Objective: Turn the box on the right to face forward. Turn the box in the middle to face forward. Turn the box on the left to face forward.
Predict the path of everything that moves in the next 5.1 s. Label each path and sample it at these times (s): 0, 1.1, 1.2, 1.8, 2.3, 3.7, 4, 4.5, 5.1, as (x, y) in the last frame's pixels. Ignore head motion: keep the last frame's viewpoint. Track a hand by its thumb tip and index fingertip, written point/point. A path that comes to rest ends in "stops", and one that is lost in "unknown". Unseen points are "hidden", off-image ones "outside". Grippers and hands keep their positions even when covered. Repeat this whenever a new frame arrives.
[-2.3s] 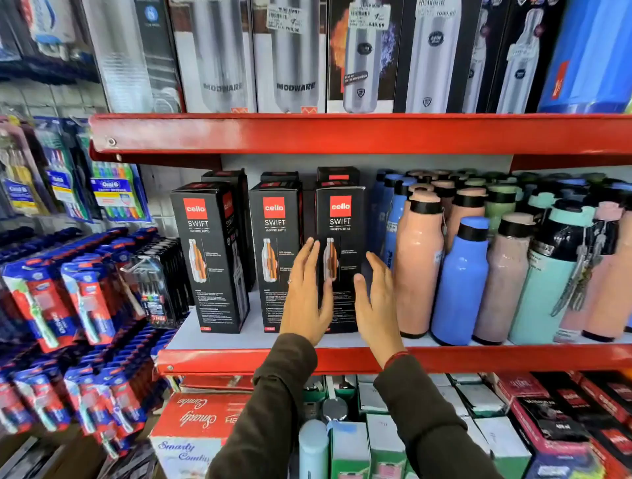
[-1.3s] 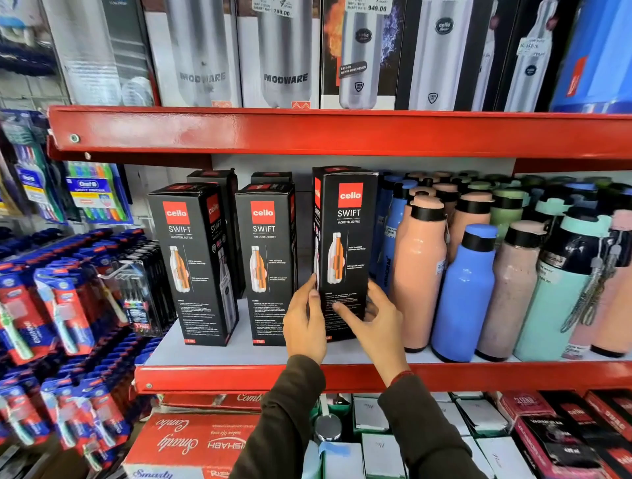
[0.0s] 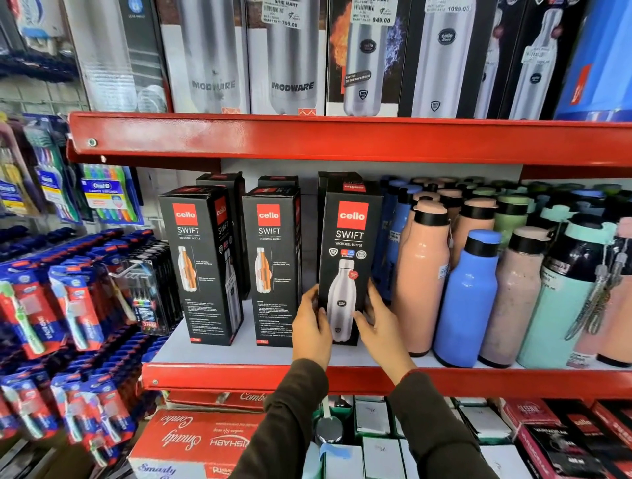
black Cello Swift bottle box: (274, 268) (274, 268) (274, 268) (277, 264) (275, 255) (276, 266) (275, 266) (268, 265) (268, 265)
left hand: (320, 310)/(317, 287) (307, 307)/(303, 284) (291, 301)/(290, 279) (256, 303)/(253, 289) (229, 296)/(247, 286) (247, 318)/(247, 296) (246, 318)/(247, 295) (229, 313)/(229, 294) (177, 303)/(174, 286)
right hand: (356, 312)/(364, 273) (352, 308)/(359, 303) (333, 305)/(337, 298) (282, 318)/(296, 291) (247, 320)/(289, 282) (287, 319)/(295, 288) (285, 318)/(294, 290) (278, 316)/(280, 296) (214, 315)/(227, 290)

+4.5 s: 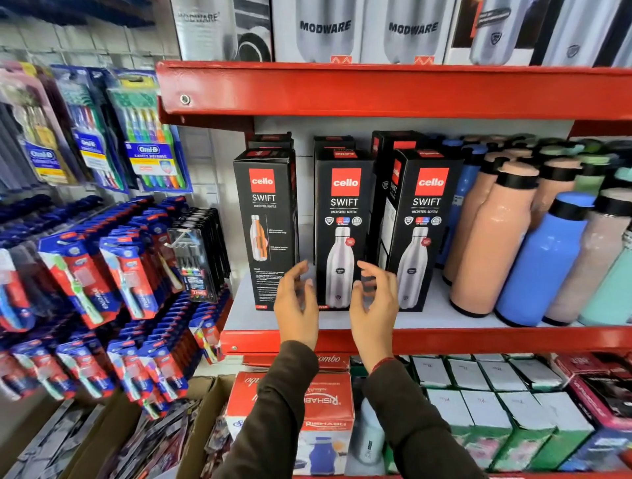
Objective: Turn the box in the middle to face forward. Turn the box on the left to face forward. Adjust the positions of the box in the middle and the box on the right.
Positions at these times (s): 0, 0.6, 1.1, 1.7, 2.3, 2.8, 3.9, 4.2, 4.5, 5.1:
black Cello Swift bottle box: (268, 231) (268, 231) (270, 226) (272, 224) (265, 227) (272, 232) (263, 245) stops
left hand: (308, 282)/(305, 263) (249, 273)/(241, 256) (242, 269)/(246, 257) (236, 267)/(238, 252) (242, 274)/(244, 261) (249, 276)/(249, 265) (239, 299)/(238, 289) (230, 300)/(223, 292) (294, 296)/(302, 273) (320, 274)/(317, 265)
right hand: (359, 283)/(360, 264) (288, 284)/(297, 259) (262, 291)/(286, 254) (255, 287)/(289, 249) (278, 282)/(289, 245) (287, 283)/(295, 250) (282, 296)/(286, 270) (302, 292)/(306, 271) (349, 280)/(363, 256) (357, 276)/(360, 262)

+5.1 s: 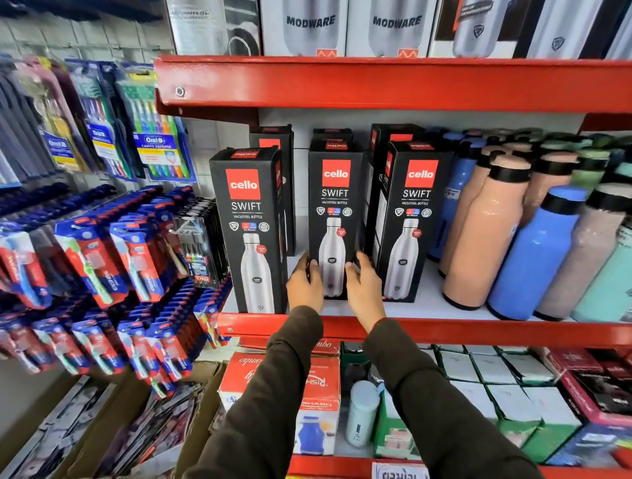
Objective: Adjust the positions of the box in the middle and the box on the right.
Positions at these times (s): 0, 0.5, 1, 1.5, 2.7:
black Cello Swift bottle box: (334, 223) (332, 237) stops
left hand: (313, 262)/(311, 254) (310, 283)/(305, 273) (310, 285)/(305, 272) (380, 272)/(379, 249) (388, 283)/(381, 277)
right hand: (349, 265)/(354, 253) (349, 287)/(351, 270) (353, 286)/(354, 268) (419, 269)/(433, 249) (425, 286)/(422, 270)

